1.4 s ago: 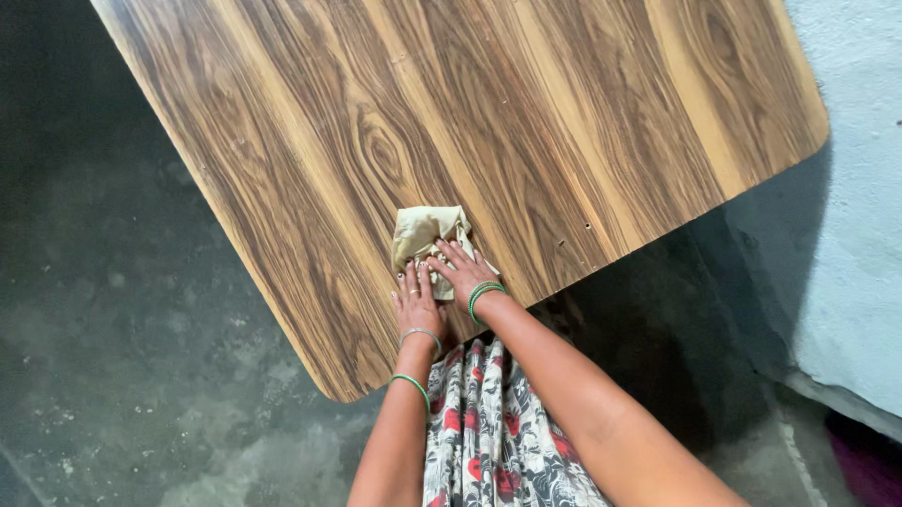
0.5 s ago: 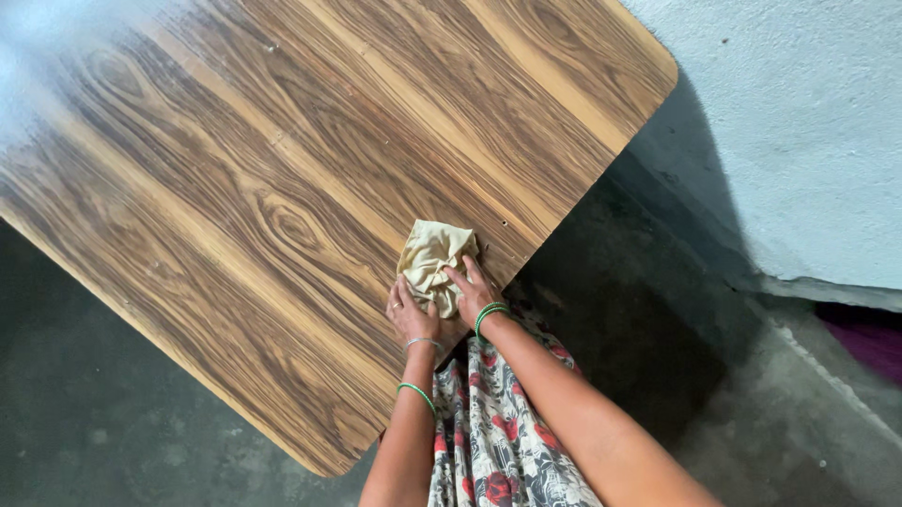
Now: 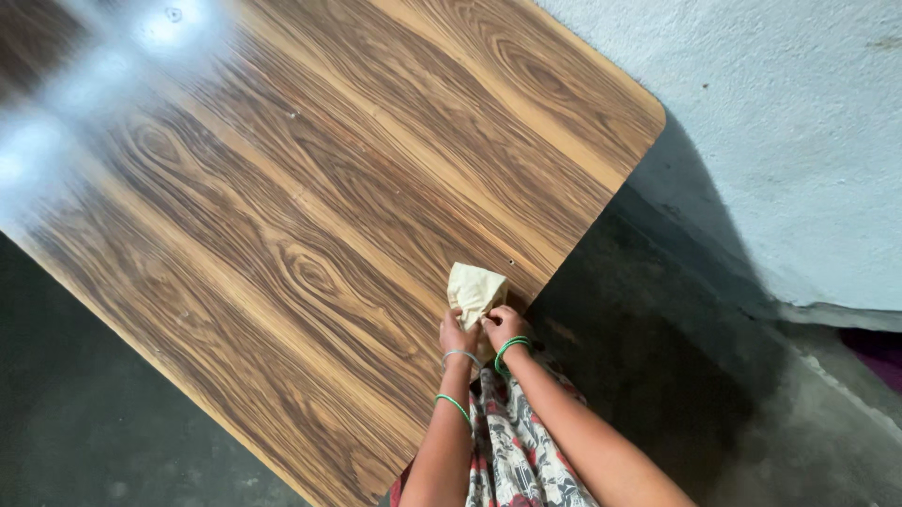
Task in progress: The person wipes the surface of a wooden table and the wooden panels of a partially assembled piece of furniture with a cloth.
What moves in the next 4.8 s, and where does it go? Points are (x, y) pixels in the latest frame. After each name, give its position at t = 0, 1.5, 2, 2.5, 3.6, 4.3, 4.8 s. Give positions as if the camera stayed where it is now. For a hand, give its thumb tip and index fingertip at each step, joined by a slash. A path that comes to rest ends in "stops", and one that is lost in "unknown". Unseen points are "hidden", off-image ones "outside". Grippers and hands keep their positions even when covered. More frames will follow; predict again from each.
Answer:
pale yellow cloth: (475, 292) (622, 188) (769, 218) (750, 218) (637, 102) (638, 95) (592, 83)
left hand: (478, 322)/(458, 309) (609, 236)/(600, 214) (737, 259)/(732, 232) (741, 265)/(729, 248) (635, 143)/(624, 129) (639, 130)/(630, 99) (602, 120)/(588, 102)
right hand: (483, 319)/(489, 316) (622, 217)/(636, 203) (770, 250)/(786, 237) (737, 246)/(750, 234) (642, 128)/(645, 118) (635, 124)/(643, 102) (602, 108)/(598, 84)

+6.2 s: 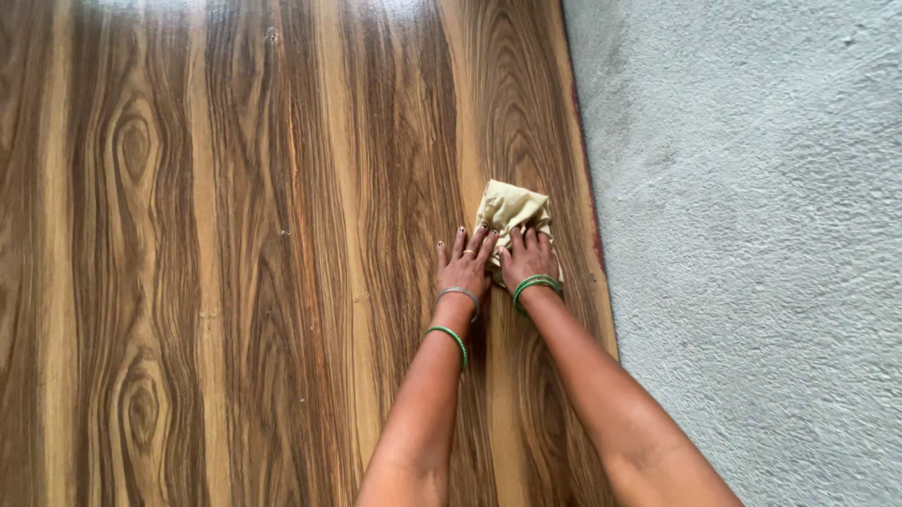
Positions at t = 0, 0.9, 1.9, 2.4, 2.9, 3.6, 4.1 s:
pale yellow cloth: (513, 218) (334, 214) (402, 145) (514, 163) (386, 188) (242, 352) (380, 337)
left hand: (487, 277)/(494, 232) (399, 295)/(368, 269) (429, 228)/(410, 197) (501, 251)/(491, 213) (401, 277)/(377, 242) (326, 403)/(292, 389) (430, 413)/(404, 387)
right hand: (500, 250)/(516, 227) (337, 248)/(339, 215) (406, 178)/(413, 151) (499, 195)/(519, 176) (384, 227)/(391, 193) (275, 375)/(253, 353) (402, 375)/(390, 341)

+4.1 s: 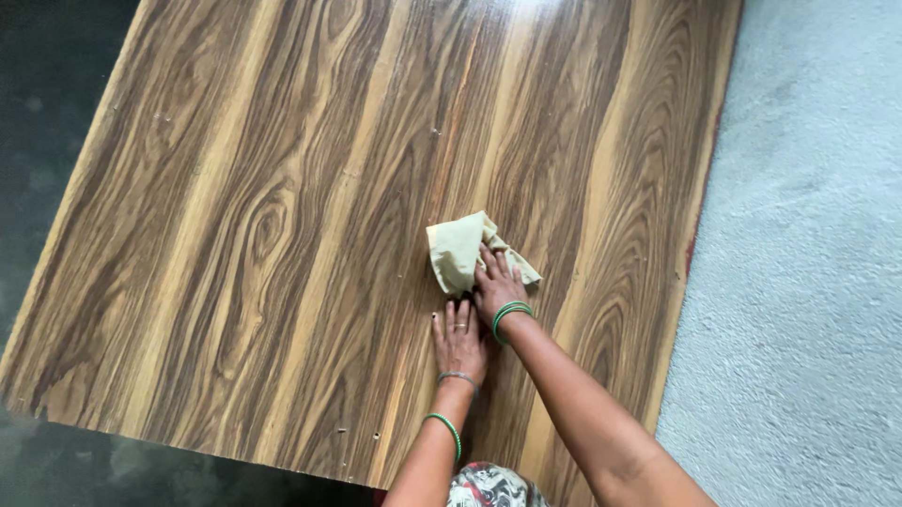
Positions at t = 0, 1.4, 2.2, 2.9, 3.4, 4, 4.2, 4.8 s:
pale yellow cloth: (469, 253) (501, 340) (598, 413) (396, 339) (320, 350) (242, 339) (194, 329) (314, 254)
left hand: (485, 336)/(472, 305) (502, 434)/(496, 397) (545, 455)/(557, 429) (362, 411)/(366, 386) (277, 442)/(283, 411) (206, 422)/(211, 400) (182, 417)/(174, 391) (266, 325)/(272, 294)
right hand: (476, 293)/(476, 261) (509, 377)/(504, 343) (570, 439)/(601, 417) (400, 379)/(400, 339) (330, 390)/(324, 349) (257, 385)/(249, 347) (216, 366)/(206, 337) (313, 301)/(323, 259)

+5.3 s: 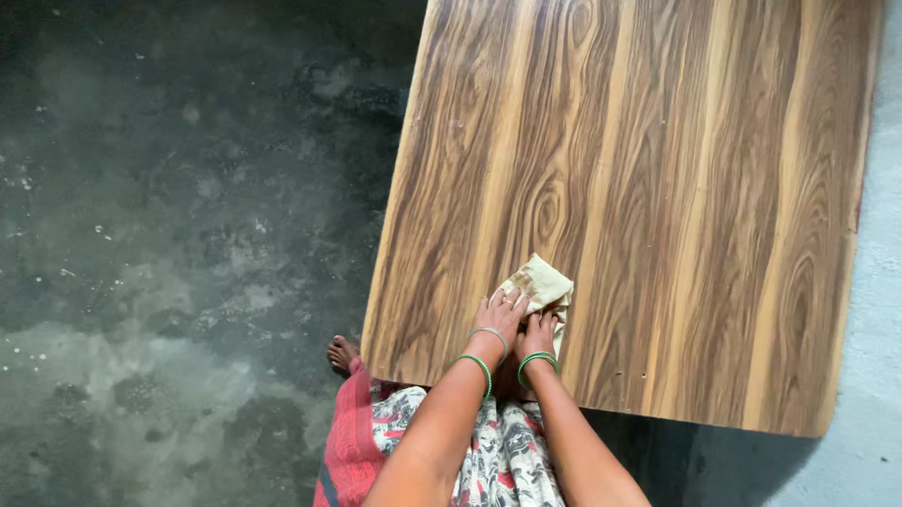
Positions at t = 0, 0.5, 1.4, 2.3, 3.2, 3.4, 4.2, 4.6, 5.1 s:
pale yellow cloth: (540, 292) (450, 311) (419, 224) (432, 154) (435, 84) (445, 79) (545, 183) (590, 174) (619, 121)
left hand: (516, 327)/(526, 293) (422, 354)/(431, 317) (406, 261)/(398, 223) (409, 189)/(411, 151) (406, 119)/(418, 85) (419, 109)/(431, 77) (508, 168)/(534, 172) (552, 152)/(580, 156) (581, 97)/(612, 99)
right hand: (518, 332)/(533, 303) (426, 352)/(441, 332) (412, 265)/(415, 243) (419, 194)/(423, 172) (419, 119)/(428, 103) (429, 116)/(441, 101) (516, 177)/(529, 192) (554, 179)/(569, 191) (568, 137)/(598, 140)

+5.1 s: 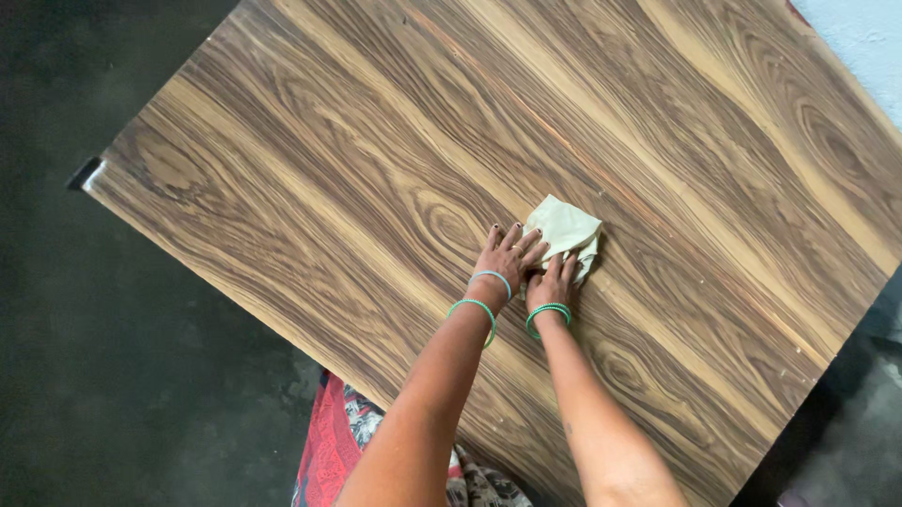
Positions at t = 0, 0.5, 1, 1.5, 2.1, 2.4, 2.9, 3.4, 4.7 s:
pale yellow cloth: (564, 234) (460, 148) (368, 85) (243, 75) (169, 140) (189, 176) (325, 177) (458, 250) (465, 356)
left hand: (527, 273)/(548, 242) (422, 190)/(438, 153) (339, 133)/(343, 92) (237, 136)/(219, 89) (179, 202)/(146, 157) (200, 238)/(170, 194) (313, 236)/(304, 191) (422, 292)/(437, 258) (413, 380)/(443, 354)
right hand: (538, 276)/(560, 249) (444, 202)/(464, 168) (372, 148)/(384, 107) (274, 138)/(267, 95) (213, 192)/(189, 157) (236, 224)/(210, 192) (348, 235)/(338, 196) (451, 303)/(458, 263) (433, 395)/(457, 367)

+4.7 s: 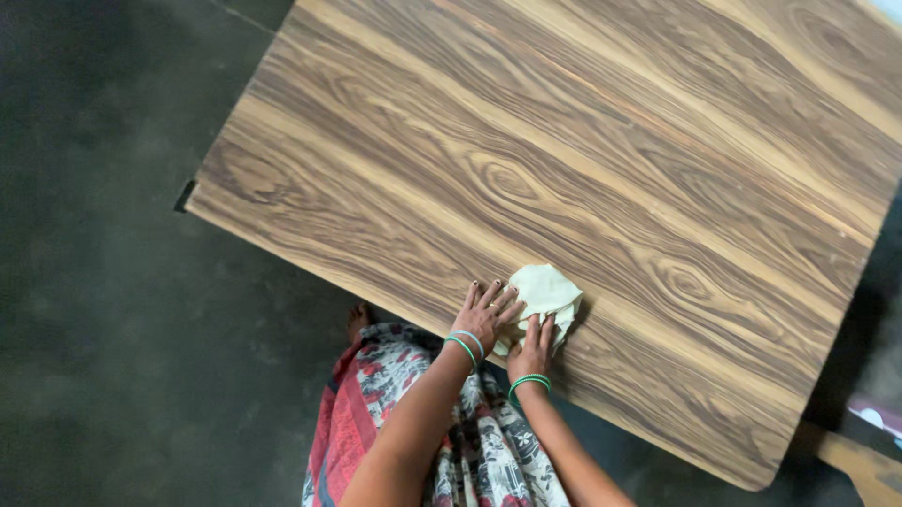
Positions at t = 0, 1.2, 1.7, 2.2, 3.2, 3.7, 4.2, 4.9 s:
pale yellow cloth: (543, 300) (287, 198) (354, 238) (494, 278) (670, 304) (736, 335) (750, 383) (740, 411)
left hand: (501, 329)/(523, 301) (278, 256)/(266, 213) (337, 294)/(338, 254) (460, 321)/(479, 288) (641, 336)/(662, 308) (702, 349)/(729, 333) (713, 394)/(741, 380) (713, 433)/(738, 411)
right hand: (518, 345)/(535, 313) (316, 247)/(300, 215) (375, 288)/(361, 256) (497, 331)/(494, 296) (655, 356)/(661, 317) (703, 372)/(724, 346) (713, 422)/(736, 392) (718, 451)/(728, 418)

